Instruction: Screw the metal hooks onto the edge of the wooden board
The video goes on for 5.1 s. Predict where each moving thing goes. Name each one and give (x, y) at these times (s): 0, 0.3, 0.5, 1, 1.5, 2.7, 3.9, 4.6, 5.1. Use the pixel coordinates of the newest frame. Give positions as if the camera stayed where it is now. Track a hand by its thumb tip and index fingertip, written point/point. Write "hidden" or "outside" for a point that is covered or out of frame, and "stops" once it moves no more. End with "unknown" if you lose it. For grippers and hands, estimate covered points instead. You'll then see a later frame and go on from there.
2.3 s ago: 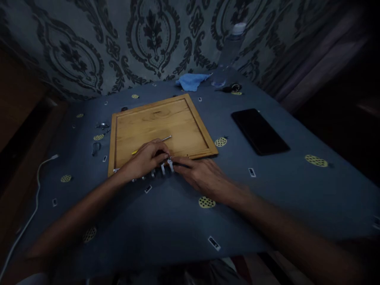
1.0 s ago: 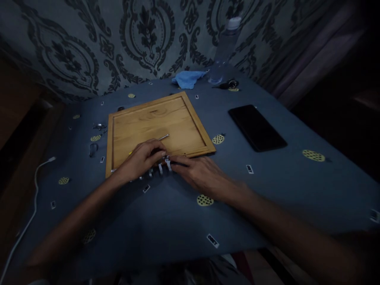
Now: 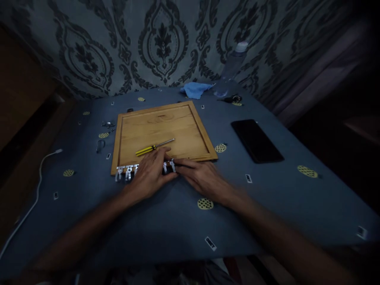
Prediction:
yellow and black screwdriver: (154, 147) (154, 147) (154, 147) (159, 142) (186, 128) (186, 142) (182, 143) stops
left hand: (174, 173)/(172, 151) (174, 173)/(172, 155) (174, 173)/(170, 160) (175, 173)/(170, 168) stops
right hand: (180, 172)/(171, 171) (179, 153)/(168, 149) (170, 145)/(163, 141) (173, 142)/(170, 143) (179, 146)/(184, 143) (174, 147)/(177, 150) (168, 151)/(173, 152) stops

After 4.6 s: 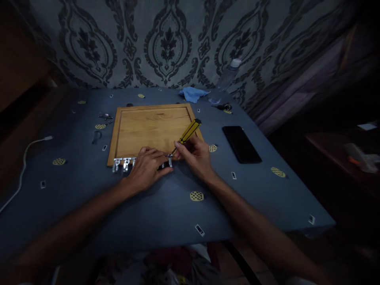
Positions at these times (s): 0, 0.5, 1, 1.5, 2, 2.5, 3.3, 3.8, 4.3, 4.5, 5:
yellow and black screwdriver: (185, 138) (183, 139) (183, 140) (178, 135) (173, 132) (176, 135) (173, 137) (179, 134) (178, 136) (178, 136) (164, 134)
right hand: (172, 142)/(178, 146) (170, 144)/(175, 147) (169, 145)/(172, 135) (170, 135)/(171, 139) (167, 132)/(164, 130) (167, 137)/(174, 136) (166, 140)/(166, 136) (173, 130)/(177, 135) (168, 135)/(179, 138) (166, 137)/(180, 137) (156, 137)/(161, 134)

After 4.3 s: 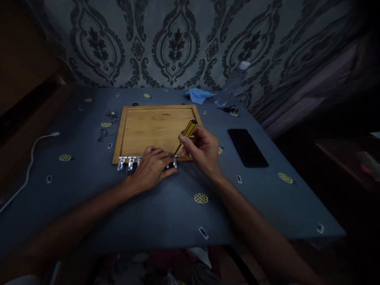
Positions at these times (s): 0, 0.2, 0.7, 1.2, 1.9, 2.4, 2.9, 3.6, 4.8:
yellow and black screwdriver: (186, 136) (185, 137) (171, 134) (181, 135) (185, 133) (183, 134) (180, 137) (183, 138) (183, 137)
right hand: (176, 135)/(186, 139) (174, 137)/(187, 138) (164, 136)/(168, 133) (171, 138)/(181, 135) (178, 133)/(181, 134) (173, 136)/(180, 137) (174, 139)/(178, 138) (173, 138)/(186, 139) (175, 138)/(182, 137)

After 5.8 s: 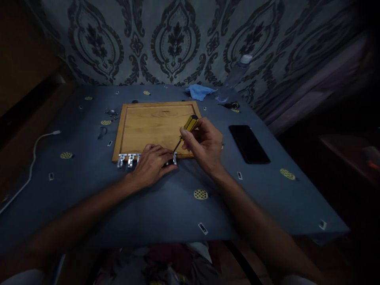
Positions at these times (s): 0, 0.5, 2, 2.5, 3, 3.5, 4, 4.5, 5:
right hand: (176, 129)/(190, 135) (174, 130)/(186, 134) (170, 139)/(180, 137) (172, 134)/(180, 136) (176, 130)/(188, 135) (173, 133)/(184, 136) (173, 134)/(182, 135) (173, 134)/(186, 134) (175, 131)/(189, 137)

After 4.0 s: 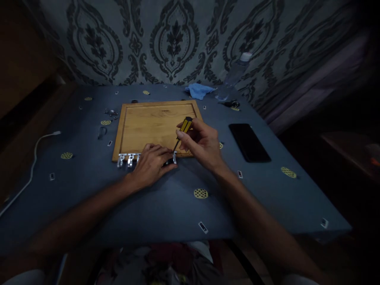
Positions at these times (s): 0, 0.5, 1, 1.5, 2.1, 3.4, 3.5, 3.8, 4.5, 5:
right hand: (172, 133)/(181, 134) (172, 133)/(185, 133) (173, 130)/(188, 136) (173, 130)/(189, 137) (172, 132)/(184, 135) (177, 128)/(192, 137) (176, 129)/(191, 137) (173, 130)/(188, 138) (170, 133)/(187, 138) (174, 129)/(192, 136)

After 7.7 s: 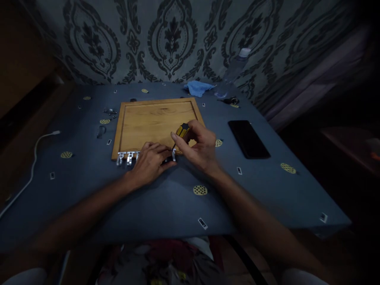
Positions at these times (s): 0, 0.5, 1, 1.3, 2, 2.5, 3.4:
yellow and black screwdriver: (180, 135) (182, 129) (182, 131) (187, 129) (181, 129) (181, 128) (184, 130)
right hand: (171, 133)/(185, 139) (172, 127)/(179, 133) (170, 128)/(186, 136) (177, 124)/(191, 135) (172, 129)/(182, 133) (172, 127)/(185, 133) (176, 125)/(190, 133)

